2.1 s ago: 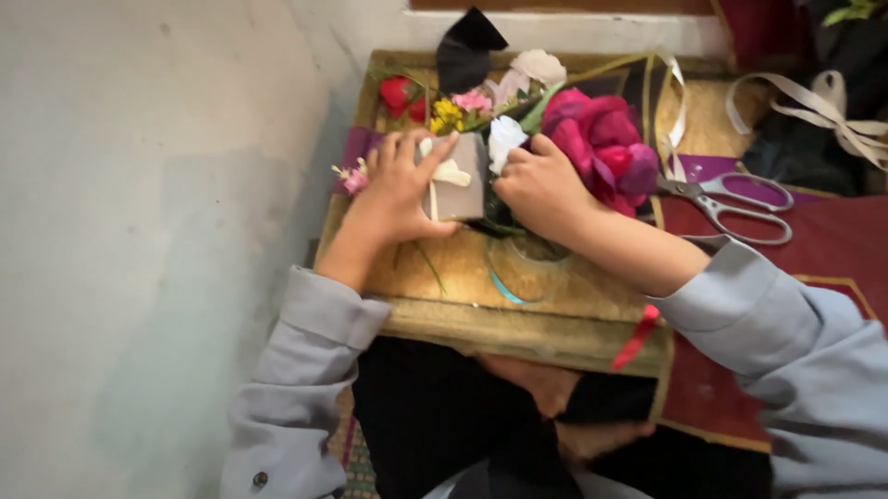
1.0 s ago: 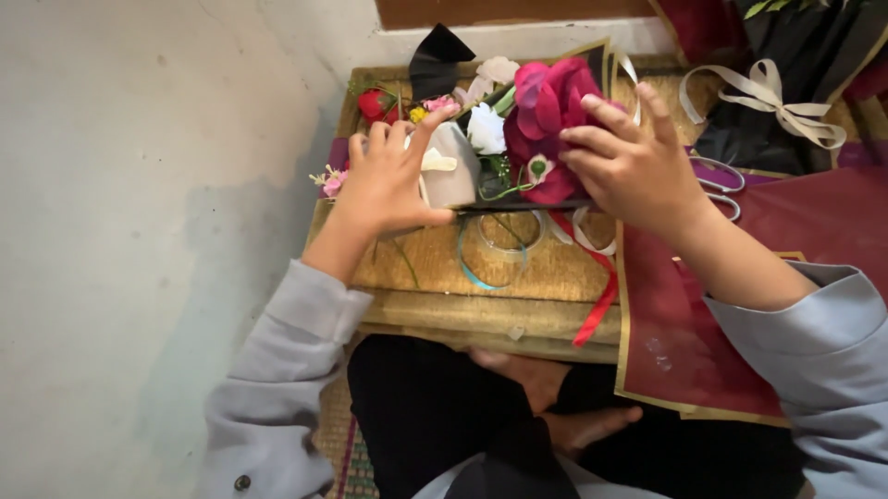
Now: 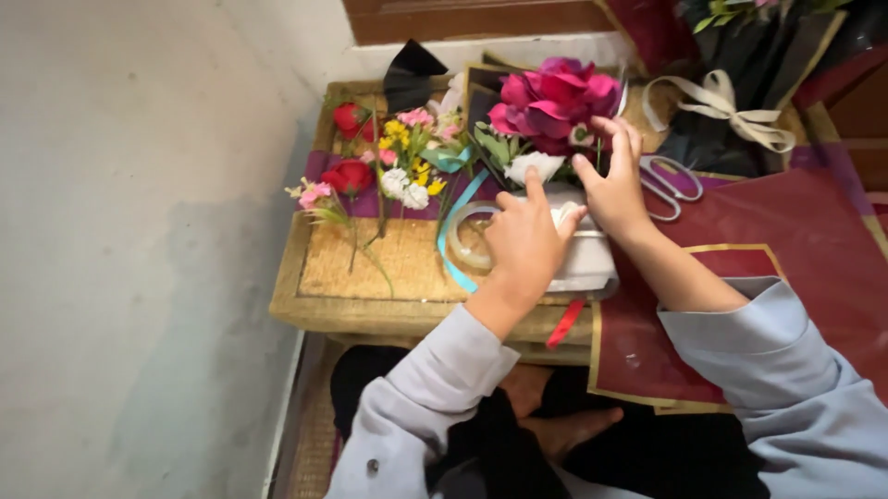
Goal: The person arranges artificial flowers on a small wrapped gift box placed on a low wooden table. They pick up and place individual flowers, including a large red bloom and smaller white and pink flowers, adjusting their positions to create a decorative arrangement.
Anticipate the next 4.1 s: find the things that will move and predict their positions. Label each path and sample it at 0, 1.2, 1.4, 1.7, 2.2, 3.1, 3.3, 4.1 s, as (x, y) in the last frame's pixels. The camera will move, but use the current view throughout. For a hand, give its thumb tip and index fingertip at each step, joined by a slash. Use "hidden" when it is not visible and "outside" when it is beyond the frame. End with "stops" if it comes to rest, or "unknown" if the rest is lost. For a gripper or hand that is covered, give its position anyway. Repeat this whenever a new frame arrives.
small bouquet with large magenta flower, grey wrapped base and cream bow: (549, 173) (550, 209) (554, 207) (557, 202) stops
left hand: (586, 213)/(527, 171) (538, 176)/(517, 125) (519, 164)/(511, 118) (504, 158)/(514, 138) (559, 159)/(548, 163) (519, 178)/(512, 152) (520, 185)/(507, 164) (520, 179)/(495, 153)
right hand: (576, 160)/(594, 119) (566, 159)/(574, 132) (581, 151)/(589, 128) (601, 136)/(612, 123) (607, 142)/(610, 127) (583, 153)/(578, 134) (574, 160)/(567, 139) (574, 168)/(567, 136)

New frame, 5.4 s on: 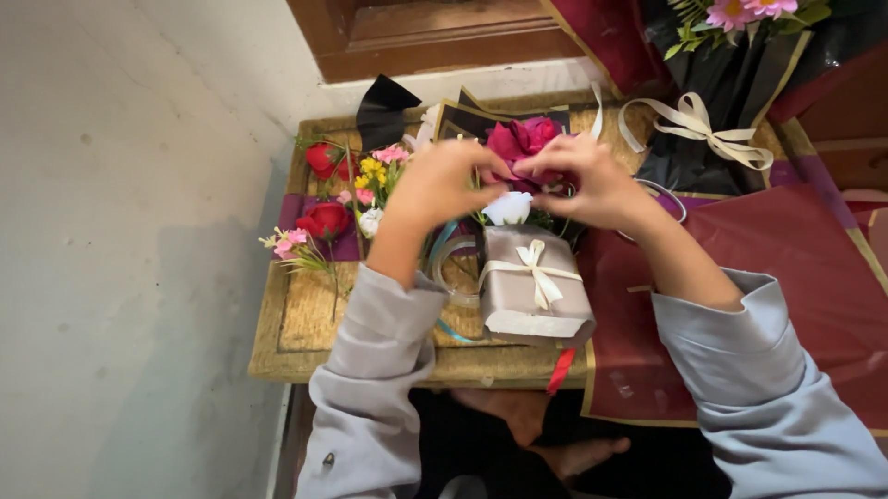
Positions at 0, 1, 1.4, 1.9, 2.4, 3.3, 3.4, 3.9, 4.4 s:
left hand: (502, 194)/(507, 177) (512, 273)/(502, 215) (511, 274)/(516, 236) (512, 272)/(495, 204) (509, 272)/(505, 234) (510, 195)/(498, 186) (504, 201)/(494, 179) (495, 219)/(500, 202) (503, 193)/(499, 181)
right hand: (531, 203)/(516, 172) (529, 264)/(530, 217) (527, 262)/(523, 213) (527, 261)/(521, 213) (532, 221)/(526, 224) (533, 214)/(526, 202) (532, 216)/(526, 202) (529, 218)/(521, 197) (521, 204)/(522, 184)

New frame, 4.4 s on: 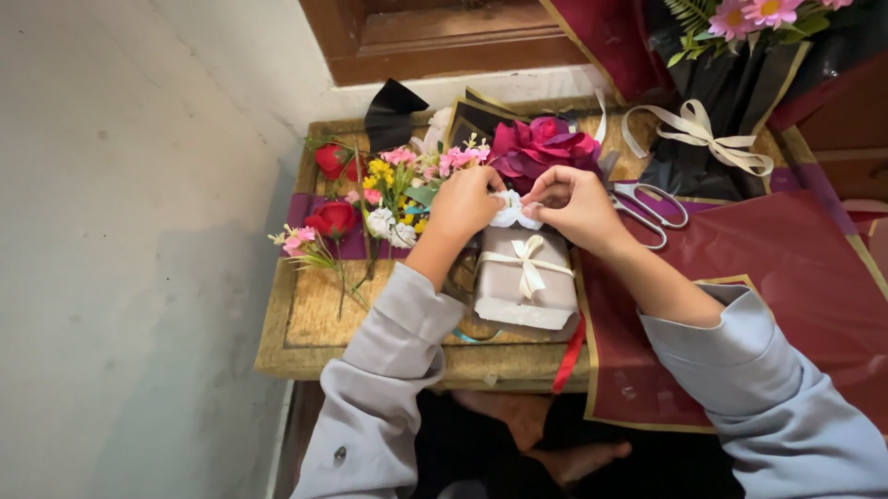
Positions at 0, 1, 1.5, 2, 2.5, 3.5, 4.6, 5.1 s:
small bouquet with large magenta flower, grey wrapped base and cream bow: (523, 213) (531, 192) (532, 192) (530, 200) stops
left hand: (507, 202)/(504, 190) (507, 182)/(496, 160) (531, 193)/(521, 196) (517, 248)/(520, 214) (519, 242)/(522, 220) (557, 148)/(564, 118) (534, 127)/(545, 99) (530, 158)/(518, 131)
right hand: (525, 213)/(527, 193) (538, 189)/(535, 184) (574, 162)/(561, 161) (530, 227)/(528, 208) (526, 227)/(524, 213) (565, 151)/(562, 131) (582, 146)/(581, 118) (574, 162)/(573, 145)

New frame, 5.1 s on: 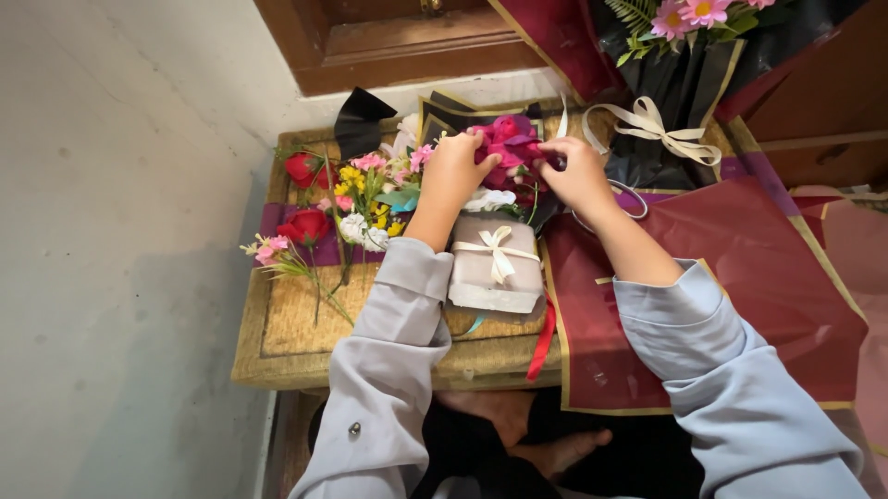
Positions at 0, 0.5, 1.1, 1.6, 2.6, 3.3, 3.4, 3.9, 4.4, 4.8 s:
left hand: (496, 160)/(483, 134) (525, 166)/(527, 138) (506, 137)/(508, 117) (487, 152)/(479, 134) (474, 140)/(487, 122) (482, 142)/(488, 127) (493, 140)/(500, 132) (526, 181)/(522, 175) (529, 199)/(525, 185) (528, 188)/(529, 172)
right hand: (539, 162)/(537, 146) (538, 157)/(525, 139) (562, 140)/(548, 126) (549, 157)/(545, 150) (514, 164)/(515, 158) (542, 152)/(536, 147) (562, 148)/(557, 138) (540, 171)/(541, 165) stops

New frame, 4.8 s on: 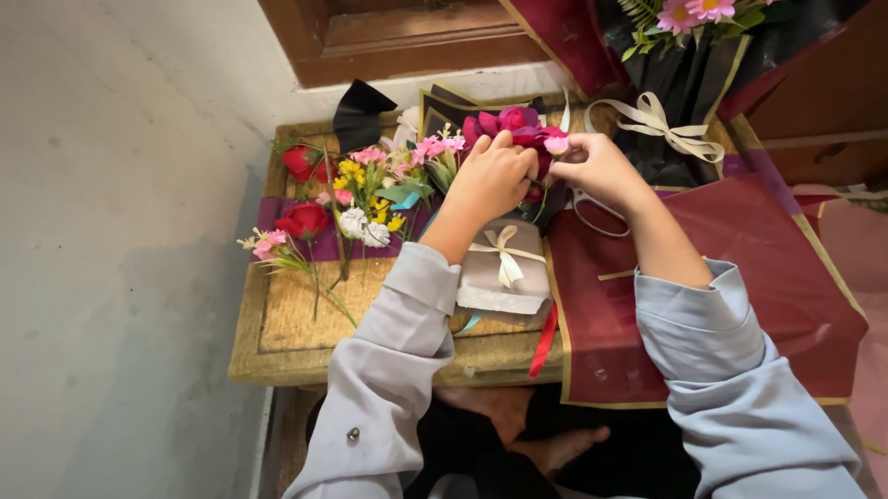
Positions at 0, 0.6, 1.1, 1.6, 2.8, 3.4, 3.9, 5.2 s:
left hand: (527, 186)/(529, 169) (525, 183)/(522, 180) (535, 164)/(531, 158) (537, 153)/(538, 153) (523, 178)/(522, 174) (526, 160)/(523, 160) (527, 151)/(523, 150) (518, 155)/(516, 153)
right hand: (541, 171)/(543, 164) (541, 166)/(539, 163) (544, 157)/(545, 153) (541, 158)/(541, 155) (554, 198)/(550, 192) (538, 193)/(526, 181) (531, 179)/(535, 172) (547, 150)/(547, 142)

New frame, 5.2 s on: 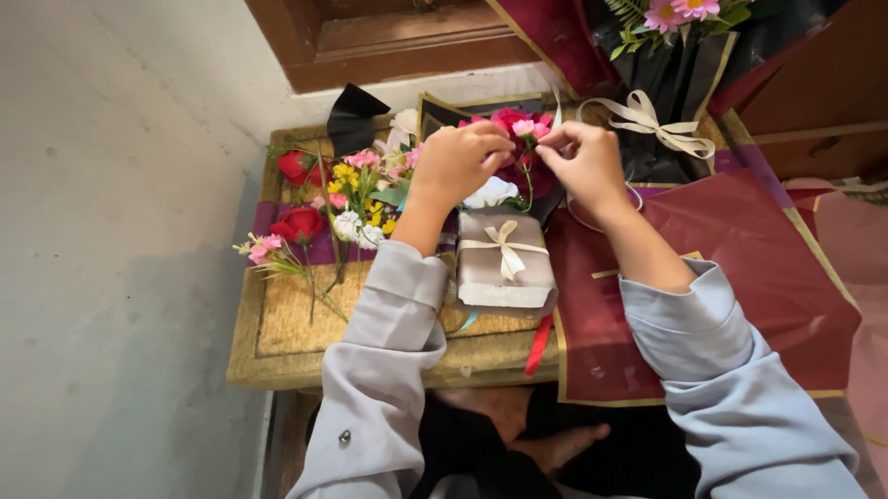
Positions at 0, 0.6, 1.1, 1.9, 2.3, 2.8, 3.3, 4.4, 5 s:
left hand: (509, 155)/(508, 153) (497, 159)/(500, 150) (501, 166)/(498, 150) (510, 170)/(512, 164) (512, 161)/(506, 160) (511, 149)/(509, 153) (523, 160)/(520, 155) (490, 149)/(510, 152) (505, 170)/(503, 154)
right hand: (539, 149)/(538, 141) (523, 162)/(531, 148) (538, 168)/(540, 124) (550, 188)/(555, 190) (542, 188)/(546, 184) (531, 185)/(532, 177) (530, 193)/(534, 183) (568, 143)/(557, 137) (555, 164)/(560, 147)

